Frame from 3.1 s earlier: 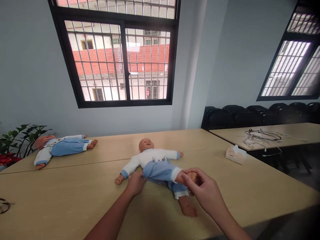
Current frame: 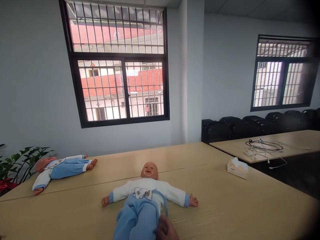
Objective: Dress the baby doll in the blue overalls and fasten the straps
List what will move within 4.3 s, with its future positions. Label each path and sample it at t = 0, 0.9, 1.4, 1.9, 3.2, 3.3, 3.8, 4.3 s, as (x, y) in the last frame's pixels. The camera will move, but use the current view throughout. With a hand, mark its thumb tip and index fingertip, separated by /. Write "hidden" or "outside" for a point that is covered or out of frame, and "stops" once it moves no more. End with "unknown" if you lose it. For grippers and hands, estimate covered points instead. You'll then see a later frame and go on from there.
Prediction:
baby doll in white top: hidden (149, 196) (153, 189) (155, 189) (153, 191) (153, 191) stops
blue overalls: hidden (150, 208) (154, 199) (156, 200) (156, 203) (156, 203) (152, 203) (154, 200)

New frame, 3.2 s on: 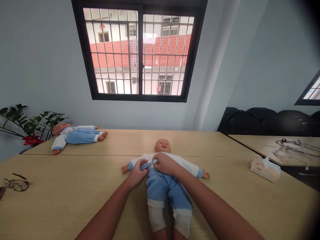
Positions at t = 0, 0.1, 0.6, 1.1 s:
right hand: (156, 165)/(152, 162) (157, 165)/(153, 164) (142, 162)/(136, 157) (152, 154)/(145, 152)

